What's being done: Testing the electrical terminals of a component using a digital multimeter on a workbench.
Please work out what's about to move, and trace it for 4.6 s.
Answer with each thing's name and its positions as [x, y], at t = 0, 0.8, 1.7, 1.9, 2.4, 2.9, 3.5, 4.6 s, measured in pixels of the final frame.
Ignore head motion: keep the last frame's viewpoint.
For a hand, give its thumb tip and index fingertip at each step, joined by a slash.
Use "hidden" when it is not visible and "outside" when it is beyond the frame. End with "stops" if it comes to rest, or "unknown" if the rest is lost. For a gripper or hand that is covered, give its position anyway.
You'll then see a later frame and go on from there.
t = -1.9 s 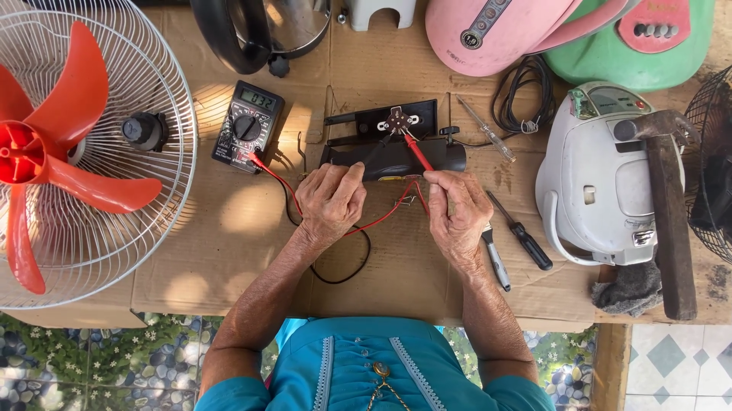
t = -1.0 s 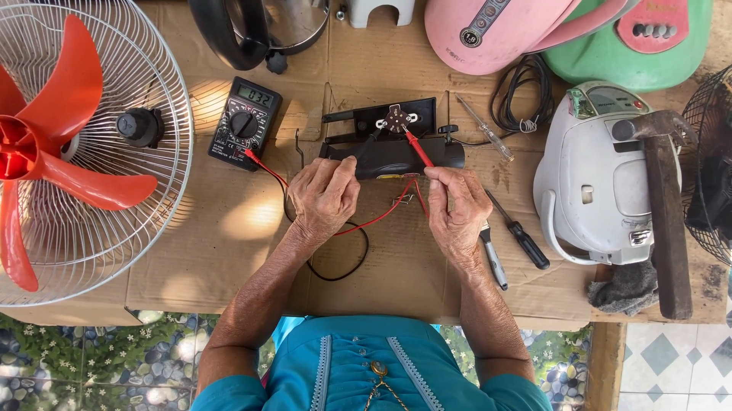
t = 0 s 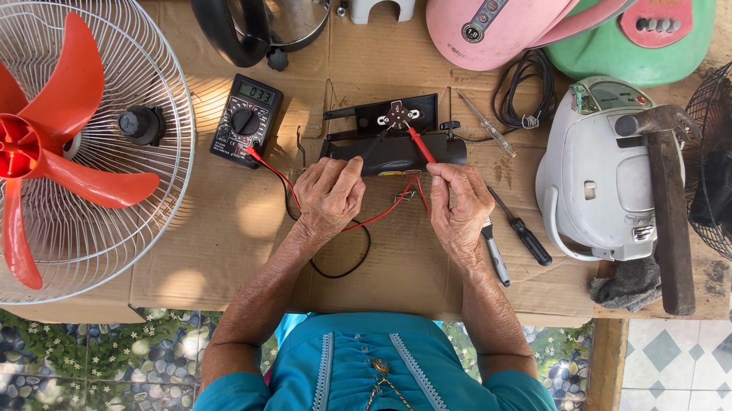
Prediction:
red multimeter probe: [423, 146] [420, 148] [427, 144] [422, 146] [418, 147] [418, 148] [419, 150] [445, 136]
right hand: [438, 172]/[429, 169] [436, 174]/[426, 170] [444, 173]/[436, 169] [437, 172]/[429, 168] [433, 173]/[425, 169] [435, 172]/[427, 170] [435, 173]/[427, 171] [458, 162]/[468, 154]

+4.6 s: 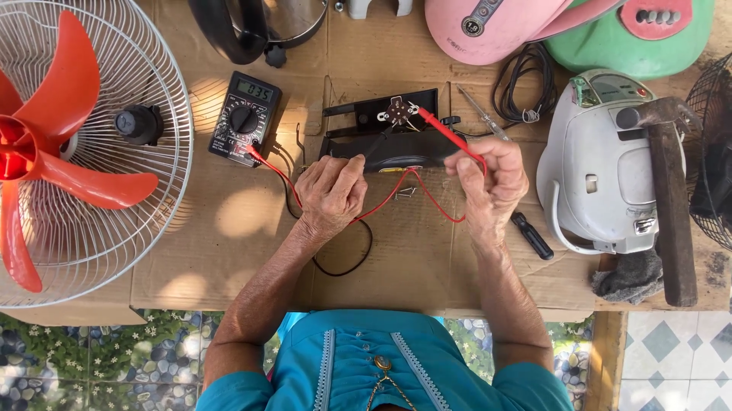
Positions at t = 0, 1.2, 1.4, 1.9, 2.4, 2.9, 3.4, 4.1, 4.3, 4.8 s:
red multimeter probe: [446, 131] [441, 112] [444, 122] [437, 118] stops
left hand: [352, 167]/[363, 161] [348, 163]/[359, 155] [354, 164]/[364, 158] [356, 159]/[368, 153] [356, 154]/[366, 148] [356, 152]/[365, 148] [354, 153]/[364, 148] [350, 154]/[358, 149] stops
right hand: [459, 158]/[469, 149] [456, 115]/[448, 110] [451, 121]/[445, 118] [445, 117]/[438, 114] [441, 119]/[436, 115] [442, 117]/[436, 116] [452, 115]/[445, 115] stops

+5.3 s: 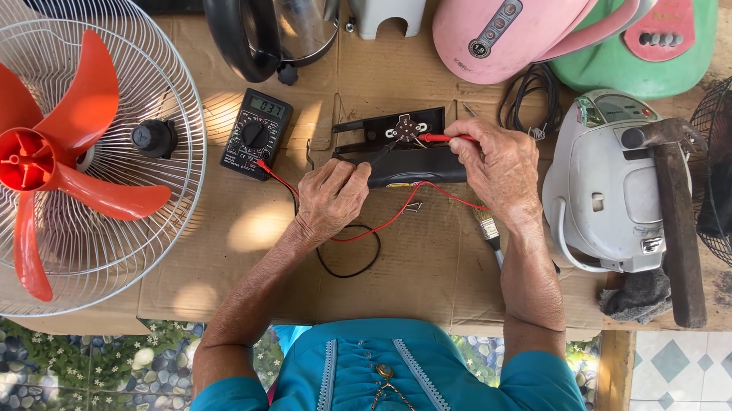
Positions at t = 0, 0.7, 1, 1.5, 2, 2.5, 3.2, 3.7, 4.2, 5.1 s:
right hand: [453, 135]/[449, 135] [453, 135]/[449, 136] [453, 136]/[449, 138] [455, 154]/[450, 149] stops

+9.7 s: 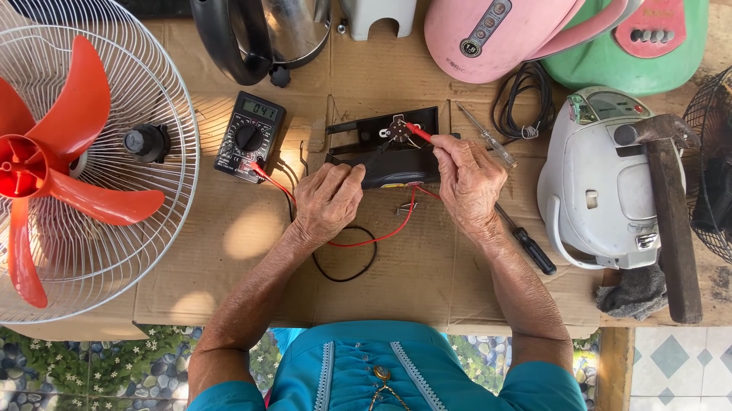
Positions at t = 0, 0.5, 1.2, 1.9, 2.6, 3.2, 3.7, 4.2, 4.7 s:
red multimeter probe: [426, 136] [427, 137] [426, 156] [426, 154] [431, 152] [431, 152] [432, 152] [429, 154] [426, 154]
right hand: [438, 145]/[433, 141] [439, 145]/[433, 141] [441, 167]/[433, 161] [441, 164]/[435, 158] [446, 165]/[440, 159] [446, 163]/[439, 157] [446, 162]/[439, 156] [443, 166]/[436, 160] [441, 165]/[434, 160]

